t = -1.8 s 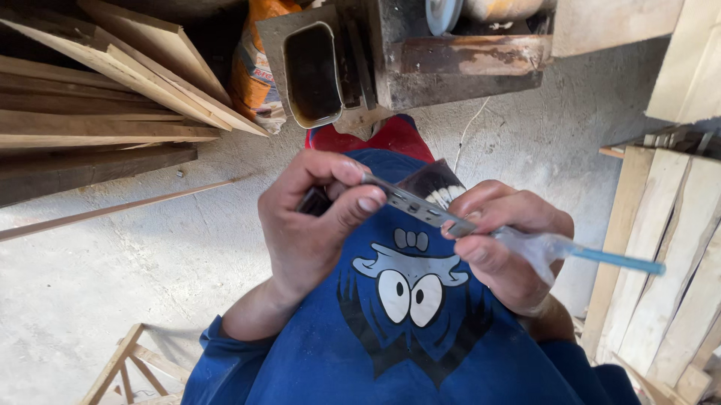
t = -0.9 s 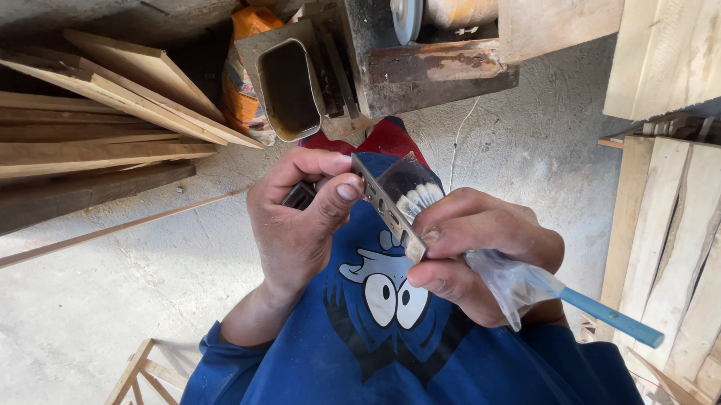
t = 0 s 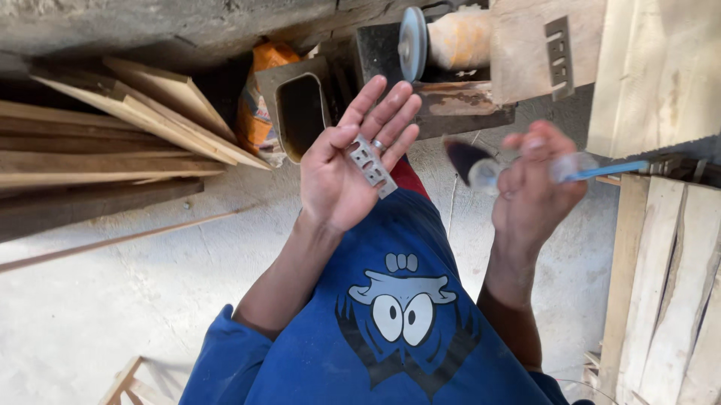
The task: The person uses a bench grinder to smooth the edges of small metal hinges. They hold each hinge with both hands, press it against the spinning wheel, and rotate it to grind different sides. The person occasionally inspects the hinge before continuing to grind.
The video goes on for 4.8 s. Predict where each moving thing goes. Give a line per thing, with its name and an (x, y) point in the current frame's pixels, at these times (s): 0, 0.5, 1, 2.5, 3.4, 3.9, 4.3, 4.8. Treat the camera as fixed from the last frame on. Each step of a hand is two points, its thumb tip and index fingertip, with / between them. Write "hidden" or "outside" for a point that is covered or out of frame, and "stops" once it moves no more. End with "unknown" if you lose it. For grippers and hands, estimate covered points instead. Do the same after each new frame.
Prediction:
slotted metal hinge plate: (371, 165) (397, 168) (421, 150) (417, 86) (439, 87) (440, 116) (421, 92) (420, 89)
paintbrush with blue plastic-wrapped handle: (541, 170) (438, 204) (472, 172) (456, 96) (476, 100) (488, 140) (463, 102) (456, 98)
left hand: (348, 127)/(379, 80) (387, 154)/(395, 96) (398, 144)/(399, 127) (396, 86)/(389, 89) (420, 86)/(414, 88) (413, 125)/(411, 119) (400, 91)/(395, 93) (398, 86)/(390, 88)
right hand: (525, 140)/(523, 132) (408, 193)/(417, 178) (449, 154)/(441, 146) (438, 89)/(439, 89) (460, 91)/(463, 87) (465, 126)/(475, 118) (445, 91)/(449, 88) (440, 88)/(445, 91)

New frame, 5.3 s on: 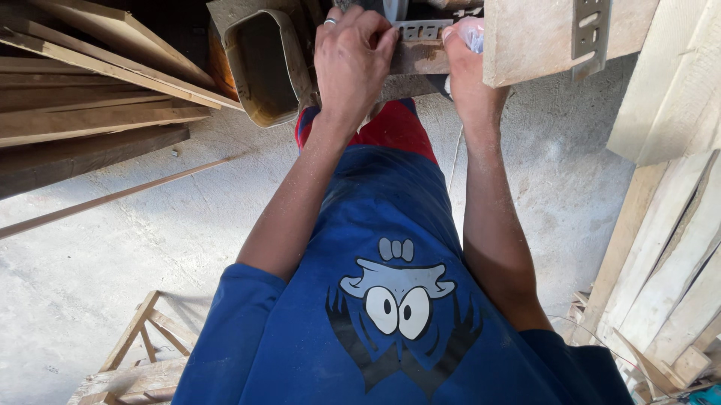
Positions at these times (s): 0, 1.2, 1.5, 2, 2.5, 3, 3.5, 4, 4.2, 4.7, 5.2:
slotted metal hinge plate: (424, 30) (393, 32) (385, 33) (377, 38) (385, 37) (393, 36) (412, 36) (424, 35) (425, 35) (429, 35) (414, 35)
paintbrush with blue plastic-wrapped handle: (470, 47) (447, 41) (437, 42) (432, 45) (430, 47) (447, 44) (466, 44) (476, 45) (477, 44) (480, 45) (467, 43)
left hand: (393, 30)/(384, 32) (364, 30)/(357, 38) (350, 32)/(345, 37) (342, 32)/(333, 48) (340, 35)/(333, 48) (359, 32)/(350, 42) (383, 33)/(377, 38) (396, 32)/(388, 33) (398, 30)/(391, 34) (400, 30)/(394, 30) (385, 30)/(378, 34)
right hand: (452, 31)/(454, 33) (426, 28)/(426, 33) (414, 30)/(413, 38) (406, 27)/(410, 47) (403, 29)/(410, 45) (424, 27)/(428, 45) (442, 29)/(448, 41) (456, 31)/(474, 27) (458, 29)/(480, 28) (464, 31)/(483, 36) (447, 29)/(455, 42)

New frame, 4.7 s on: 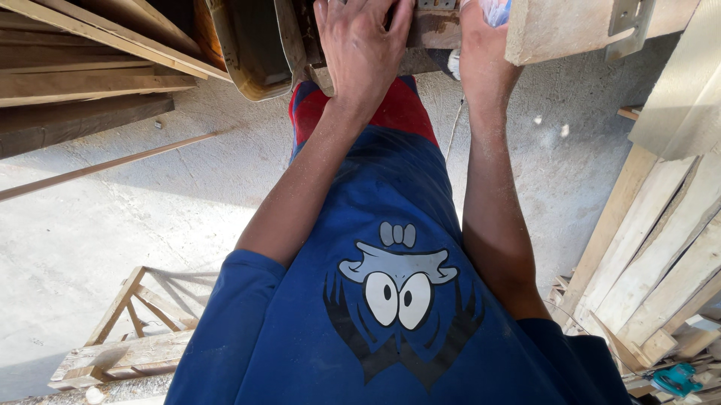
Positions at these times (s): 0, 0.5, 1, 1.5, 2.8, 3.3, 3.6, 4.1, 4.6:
slotted metal hinge plate: (437, 4) (422, 3) (400, 5) hidden hidden hidden hidden hidden hidden
paintbrush with blue plastic-wrapped handle: (491, 19) (478, 16) (458, 15) (447, 18) (456, 20) (482, 23) (491, 24) (494, 23) (480, 20)
left hand: outside outside outside/(353, 20) (355, 2)/(348, 17) (363, 8)/(359, 26) (392, 4)/(381, 32) (399, 3)/(386, 33) (407, 4)/(392, 25) (392, 1)/(379, 20)
right hand: (475, 2)/(494, 9) outside/(465, 14) outside/(443, 15) outside/(437, 20) outside/(450, 9) outside outside/(495, 3) (474, 1)/(499, 3) outside

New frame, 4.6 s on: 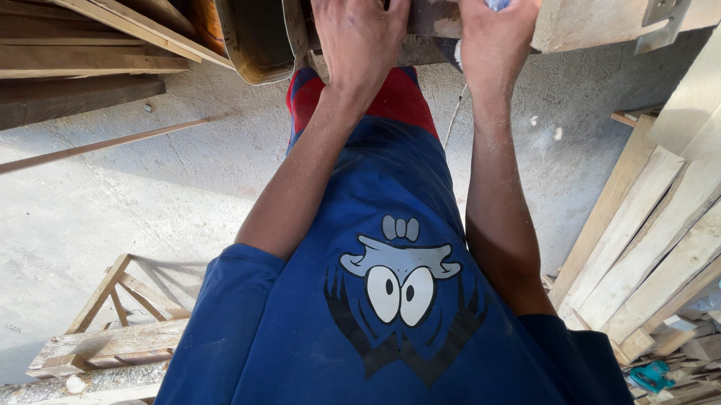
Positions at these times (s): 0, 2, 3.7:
paintbrush with blue plastic-wrapped handle: (490, 11) (453, 14) (468, 21)
left hand: outside/(388, 5) outside/(355, 9) outside/(377, 12)

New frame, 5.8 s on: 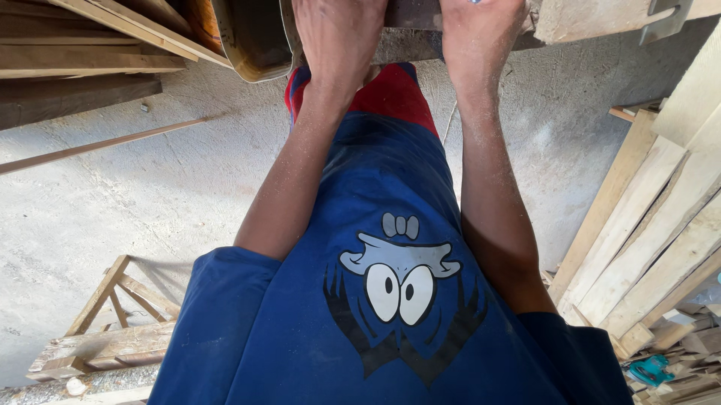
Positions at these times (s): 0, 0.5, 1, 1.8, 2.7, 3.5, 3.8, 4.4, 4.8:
slotted metal hinge plate: hidden hidden hidden hidden (239, 18) (364, 147) (370, 166) (396, 140) (408, 144)
paintbrush with blue plastic-wrapped handle: (467, 6) (458, 4) (455, 2) (451, 127) (435, 131) (449, 169) (467, 191) (483, 171) (497, 173)
right hand: outside outside outside (432, 103)/(437, 110) (407, 115)/(413, 105) (406, 153)/(419, 134) (421, 168)/(435, 153) (442, 150)/(453, 132) (456, 145)/(470, 126)

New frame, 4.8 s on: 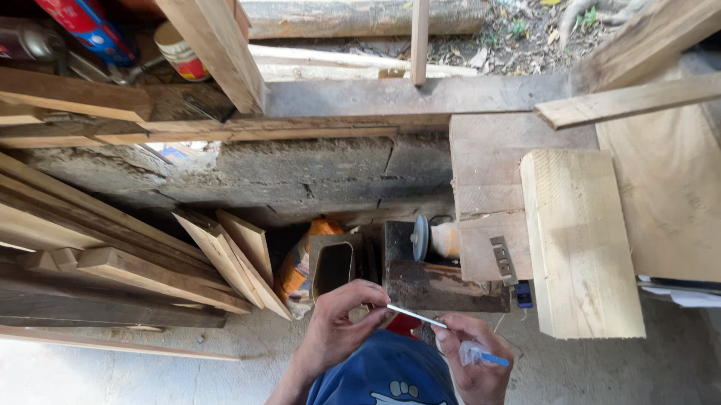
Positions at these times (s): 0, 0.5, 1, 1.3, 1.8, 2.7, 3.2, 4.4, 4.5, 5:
slotted metal hinge plate: (416, 316) (423, 341) (422, 347) (423, 348) (418, 292) (421, 271) (435, 274) (428, 272) (424, 271) (414, 269)
paintbrush with blue plastic-wrapped handle: (467, 351) (488, 380) (485, 380) (486, 382) (451, 320) (448, 280) (458, 284) (454, 282) (451, 281) (444, 277)
left hand: (387, 316)/(387, 304) (391, 348)/(387, 336) (390, 354)/(387, 341) (393, 354)/(390, 341) (402, 285)/(401, 283) (404, 267)/(399, 267) (418, 270)/(412, 271) (412, 268)/(407, 270) (408, 267)/(402, 268) (396, 266)/(391, 268)
right hand: (442, 332)/(448, 322) (450, 358)/(464, 350) (450, 364)/(462, 353) (451, 365)/(461, 353) (438, 301)/(441, 296) (434, 272)/(437, 276) (447, 275)/(453, 275) (445, 277)/(451, 279) (439, 274)/(441, 276) (430, 271)/(434, 281)

